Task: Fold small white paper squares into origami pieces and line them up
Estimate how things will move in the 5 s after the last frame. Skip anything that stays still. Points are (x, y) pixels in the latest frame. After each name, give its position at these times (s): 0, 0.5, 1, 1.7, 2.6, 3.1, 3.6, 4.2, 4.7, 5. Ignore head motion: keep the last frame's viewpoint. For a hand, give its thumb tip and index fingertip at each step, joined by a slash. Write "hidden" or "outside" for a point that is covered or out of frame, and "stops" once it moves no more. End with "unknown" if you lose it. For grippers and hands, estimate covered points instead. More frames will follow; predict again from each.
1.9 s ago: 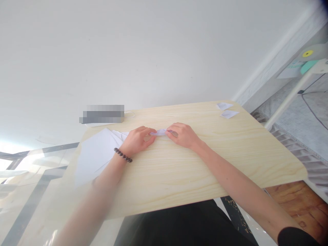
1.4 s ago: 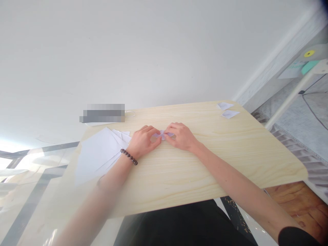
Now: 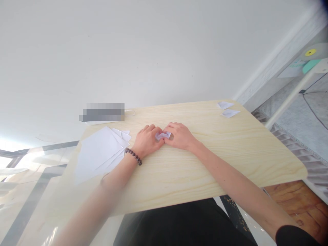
white origami paper boat: (163, 136) (162, 135) (163, 135) (162, 131) (161, 132) (160, 131) (160, 130) (163, 129) (191, 121) (221, 118)
left hand: (163, 139)/(163, 135) (162, 137)/(161, 134) (163, 138)/(162, 134) (157, 137)/(157, 131) (154, 132)/(154, 130) (154, 134)/(153, 130) (152, 132)/(151, 129) (155, 133)/(153, 132) (171, 134)/(170, 125) (180, 131)/(180, 124)
right hand: (164, 138)/(163, 135) (165, 137)/(164, 134) (165, 137)/(164, 134) (170, 133)/(170, 133) (170, 130)/(168, 132) (172, 128)/(169, 127) (171, 127)/(168, 127) (172, 125)/(170, 125) (200, 117)/(198, 121) (228, 118)/(226, 120)

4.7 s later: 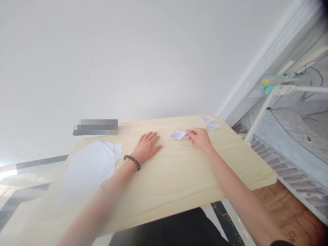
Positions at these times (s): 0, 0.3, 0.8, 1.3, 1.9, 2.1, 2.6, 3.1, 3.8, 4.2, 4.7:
white origami paper boat: (178, 135) (204, 132) (219, 133) (216, 133) stops
white paper square: hidden hidden hidden hidden hidden hidden (98, 156) (99, 154) (149, 141) (151, 138) (149, 143)
left hand: (162, 147)/(161, 138) (170, 144)/(171, 138) (170, 144)/(170, 138) (169, 145)/(170, 138) (117, 159)/(113, 145) (114, 163)/(108, 149) (114, 155)/(110, 154) (120, 148)/(119, 151) (142, 140)/(140, 134) (144, 143)/(144, 143) (142, 143)/(145, 138)
right hand: (187, 131)/(186, 134) (211, 131)/(210, 133) (226, 130)/(226, 131) (211, 130)/(211, 128) (152, 143)/(150, 144) (153, 144)/(150, 145) (153, 144)/(150, 145) (152, 144)/(150, 145) (158, 141)/(158, 131) (157, 139)/(155, 138) (158, 142)/(153, 138)

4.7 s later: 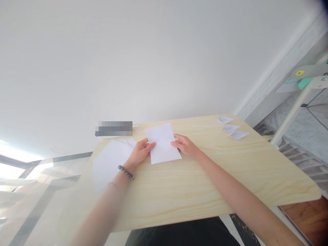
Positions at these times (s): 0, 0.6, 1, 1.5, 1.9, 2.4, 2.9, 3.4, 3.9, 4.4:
white paper square: (162, 143) (164, 147) (164, 147) (165, 149) (164, 150) (164, 150) (164, 150) (164, 150) (165, 151) (165, 156)
left hand: (156, 144)/(158, 139) (155, 142)/(158, 142) (157, 143)/(158, 141) (159, 144)/(159, 142) (159, 145)/(158, 143) (159, 144)/(158, 143) (160, 144)/(159, 143) (160, 145)/(159, 143) (160, 144)/(160, 144) (162, 147)/(162, 147)
right hand: (171, 143)/(166, 139) (174, 142)/(167, 140) (170, 142)/(169, 139) (169, 144)/(168, 141) (169, 143)/(168, 143) (169, 143)/(168, 144) (169, 145)/(168, 144) (169, 145)/(168, 144) (170, 146)/(168, 144) (166, 147)/(165, 148)

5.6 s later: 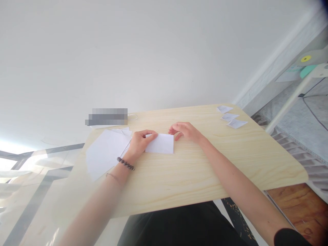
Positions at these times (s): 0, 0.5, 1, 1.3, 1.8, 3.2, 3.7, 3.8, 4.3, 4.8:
white paper square: (160, 143) (160, 144) (161, 145) (162, 147) (171, 146) (161, 146) (172, 143) (171, 142) (164, 141) (160, 143)
left hand: (158, 135)/(156, 135) (157, 135)/(156, 135) (159, 136)/(157, 136) (161, 136)/(160, 137) (160, 140)/(159, 141) (158, 137)/(157, 140) (156, 139)/(157, 142) (155, 137)/(157, 139) (159, 140)/(162, 134) (157, 138)/(160, 134)
right hand: (173, 128)/(171, 133) (169, 134)/(170, 138) (166, 136)/(165, 137) (165, 137)/(164, 139) (172, 135)/(171, 138) (176, 132)/(175, 135) (178, 132)/(178, 135) (177, 132)/(177, 135) (169, 135)/(167, 134) (169, 141)/(161, 139)

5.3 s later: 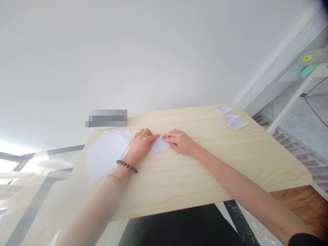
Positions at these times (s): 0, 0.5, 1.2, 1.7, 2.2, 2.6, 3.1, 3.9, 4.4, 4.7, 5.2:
white paper square: (159, 145) (162, 144) (161, 149) (162, 148) (163, 150) (165, 152) (163, 151) (162, 150) (164, 149) (166, 149) (165, 134)
left hand: (157, 140)/(160, 136) (159, 139)/(159, 137) (161, 138)/(159, 138) (161, 137)/(161, 139) (162, 138)/(162, 141) (162, 141)/(163, 144) (163, 140)/(163, 145) (161, 139)/(161, 144) (157, 138)/(162, 140) (160, 142)/(164, 142) (159, 141)/(162, 139)
right hand: (170, 142)/(161, 142) (173, 143)/(166, 144) (165, 140)/(164, 141) (169, 140)/(169, 143) (170, 140)/(172, 144) (171, 142)/(172, 146) (172, 142)/(173, 147) (177, 141)/(179, 147) (173, 140)/(175, 143) (173, 139)/(173, 134) (169, 143)/(166, 143)

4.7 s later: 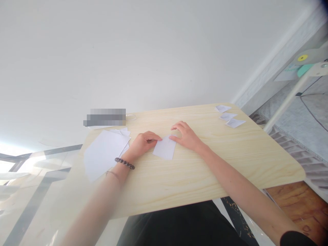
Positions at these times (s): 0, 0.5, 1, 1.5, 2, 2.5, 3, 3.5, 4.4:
white paper square: (165, 148) (164, 133) (164, 131) (163, 132) stops
left hand: (158, 141)/(163, 141) (158, 140)/(161, 137) (161, 145)/(164, 138) stops
right hand: (171, 137)/(172, 133) (167, 142)/(164, 142) (171, 133)/(172, 136) (169, 134)/(172, 136) (169, 134)/(172, 135) (169, 136)/(171, 132) (178, 135)/(172, 130) (175, 135)/(172, 131) (165, 140)/(170, 132)

